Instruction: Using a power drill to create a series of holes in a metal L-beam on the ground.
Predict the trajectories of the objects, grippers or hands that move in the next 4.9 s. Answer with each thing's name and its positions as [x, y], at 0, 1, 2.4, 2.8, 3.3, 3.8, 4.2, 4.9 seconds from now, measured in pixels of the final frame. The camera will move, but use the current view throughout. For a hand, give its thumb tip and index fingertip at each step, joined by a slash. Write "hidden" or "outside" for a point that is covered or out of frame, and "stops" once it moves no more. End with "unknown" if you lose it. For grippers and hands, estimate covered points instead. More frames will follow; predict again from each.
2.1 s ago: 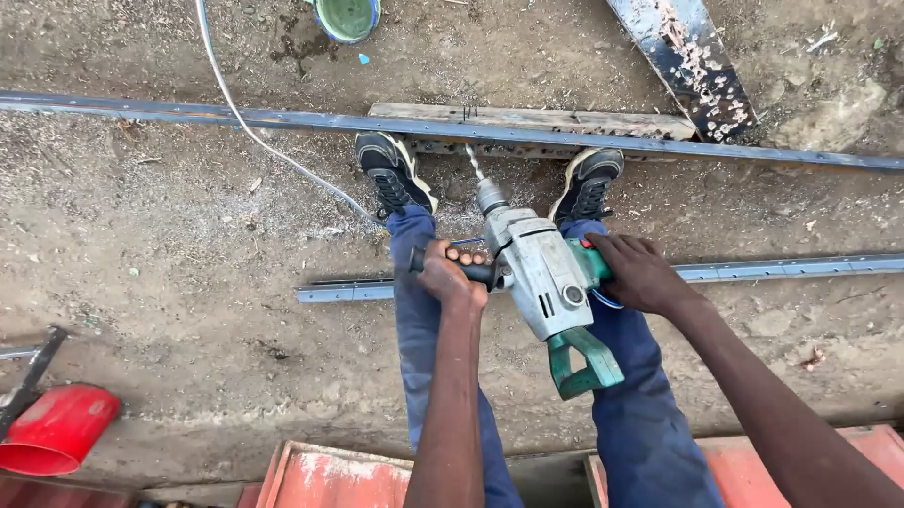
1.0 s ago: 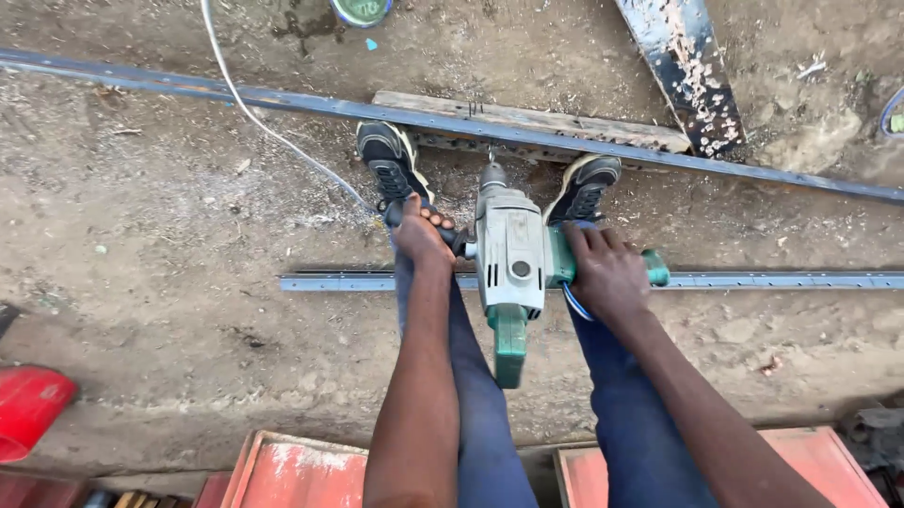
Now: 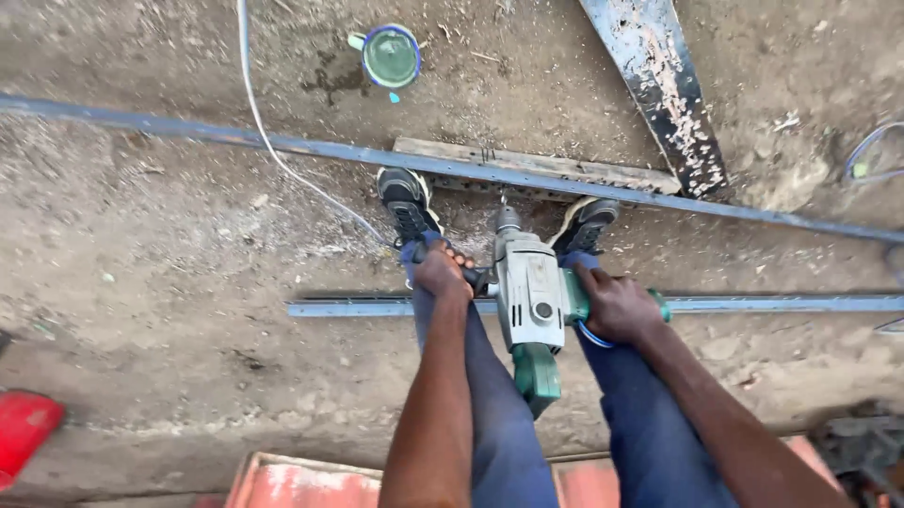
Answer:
grey and green power drill: [531, 294] [535, 290] [549, 276] [552, 271] [548, 274] [549, 281] [556, 283] [575, 258]
left hand: [438, 242]/[440, 250] [441, 247]/[445, 247] [444, 230]/[454, 232] [447, 236]/[454, 236] [447, 234]/[452, 237] [450, 235]/[452, 245] [448, 230]/[451, 238] [459, 228]/[465, 227]
right hand: [593, 319]/[573, 266] [598, 309]/[582, 264] [602, 300]/[584, 253] [606, 297]/[588, 254] [596, 300]/[585, 255] [597, 306]/[583, 259] [596, 307]/[588, 261] [629, 297]/[620, 260]

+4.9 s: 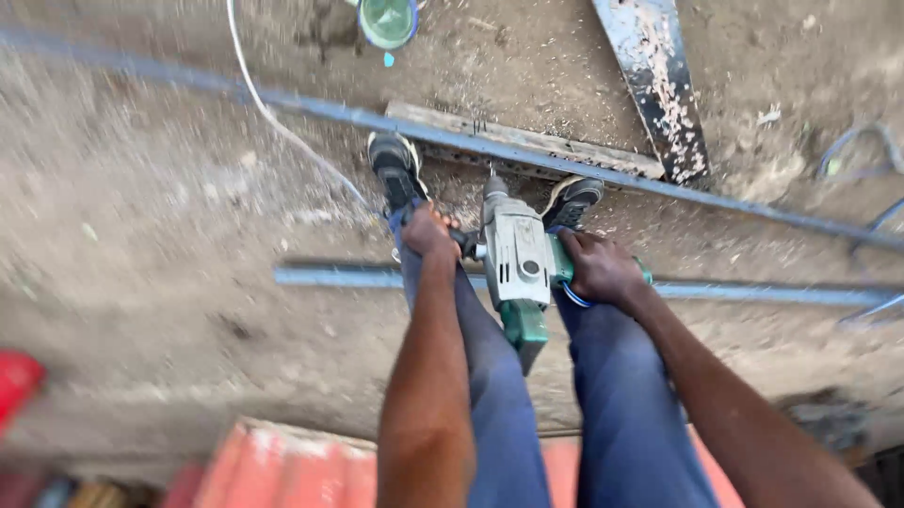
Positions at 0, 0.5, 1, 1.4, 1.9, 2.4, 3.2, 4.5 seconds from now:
grey and green power drill: [518, 257] [468, 284] [475, 287] [461, 285] [452, 282] [458, 281] [478, 276] [477, 278]
left hand: [409, 234]/[415, 233] [383, 244]/[380, 256] [389, 246]/[388, 242] [360, 240]/[362, 250] [374, 229]/[378, 239] [378, 242]/[377, 229] [388, 241]/[389, 245] [388, 238]/[388, 243]
right hand: [565, 290]/[556, 256] [534, 296]/[518, 260] [541, 298]/[526, 270] [533, 292]/[520, 257] [535, 290]/[524, 258] [523, 296]/[507, 259] [525, 294]/[514, 252] [530, 294]/[517, 254]

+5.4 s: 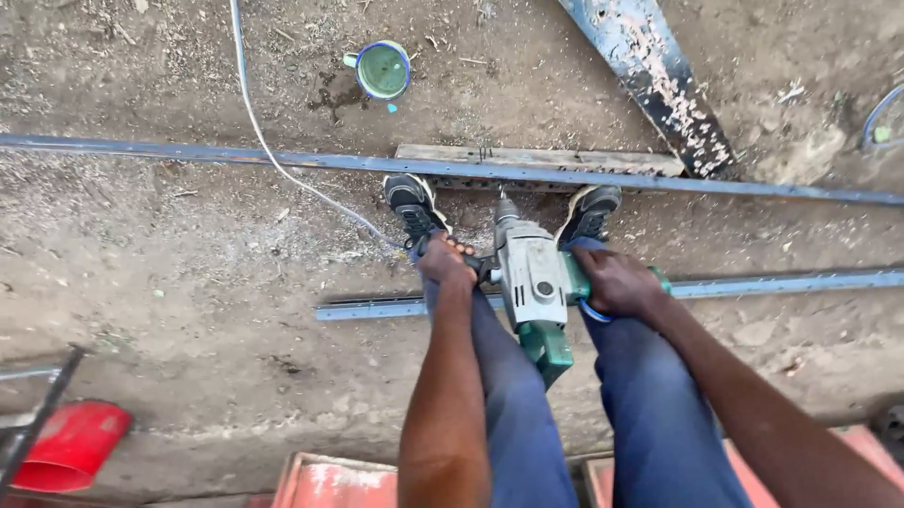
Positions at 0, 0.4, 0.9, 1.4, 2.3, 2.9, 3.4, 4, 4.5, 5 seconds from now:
grey and green power drill: [533, 278] [530, 273] [527, 286] [565, 330] [559, 294] [553, 290] [549, 283] [559, 272] [570, 281] [545, 285]
left hand: [439, 243]/[437, 250] [440, 242]/[438, 246] [439, 237]/[439, 242] [465, 274]/[472, 282] [446, 249]/[470, 255] [441, 239]/[464, 243] [438, 249]/[467, 246] [442, 249]/[462, 246] [440, 252]/[472, 253] [440, 256]/[455, 251]
right hand: [586, 295]/[570, 254] [585, 294]/[569, 253] [583, 304]/[571, 261] [614, 352]/[595, 305] [597, 312]/[589, 266] [589, 308]/[583, 263] [606, 296]/[592, 252] [609, 287]/[595, 247] [611, 298]/[603, 261] [611, 284]/[597, 249]

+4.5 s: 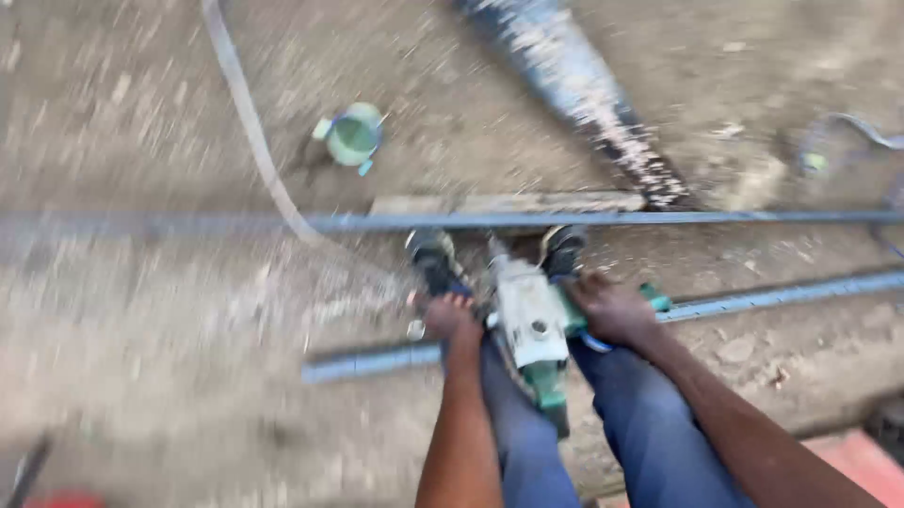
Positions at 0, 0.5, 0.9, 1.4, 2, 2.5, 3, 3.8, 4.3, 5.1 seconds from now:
grey and green power drill: [530, 316] [507, 322] [505, 322] [510, 310] [517, 309] [520, 303] [520, 292] [521, 294] [519, 297] [490, 314]
left hand: [402, 297]/[433, 296] [402, 301]/[417, 295] [403, 304]/[416, 304] [394, 290]/[419, 286] [405, 297]/[422, 288] [401, 284]/[433, 284] [406, 280]/[432, 281] [398, 276]/[432, 276] [396, 279]/[427, 280] [430, 279]/[448, 273]
right hand: [571, 330]/[559, 294] [567, 316]/[552, 284] [563, 313]/[548, 284] [569, 318]/[546, 276] [564, 312]/[547, 273] [570, 310]/[552, 270] [561, 310]/[547, 265] [567, 303]/[551, 262] [563, 305]/[550, 267] [531, 325]/[518, 298]

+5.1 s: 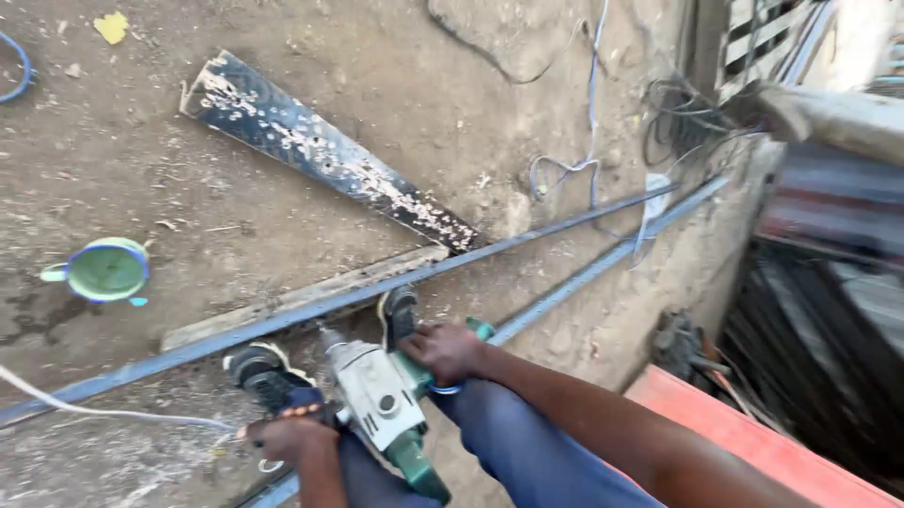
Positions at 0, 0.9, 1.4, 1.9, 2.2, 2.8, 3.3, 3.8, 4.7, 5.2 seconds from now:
grey and green power drill: [379, 395] [403, 382] [396, 366] [402, 366] [408, 360] [392, 367] stops
left hand: [305, 377]/[325, 366] [267, 398]/[304, 385] [278, 384]/[300, 377] [274, 380]/[308, 374] [279, 376]/[313, 367] [259, 387]/[295, 372] stops
right hand: [420, 395]/[401, 371] [450, 366]/[423, 334] [447, 362]/[418, 327] [440, 363]/[420, 329] [445, 362]/[422, 328] [437, 376]/[417, 326] [439, 369]/[419, 326] stops

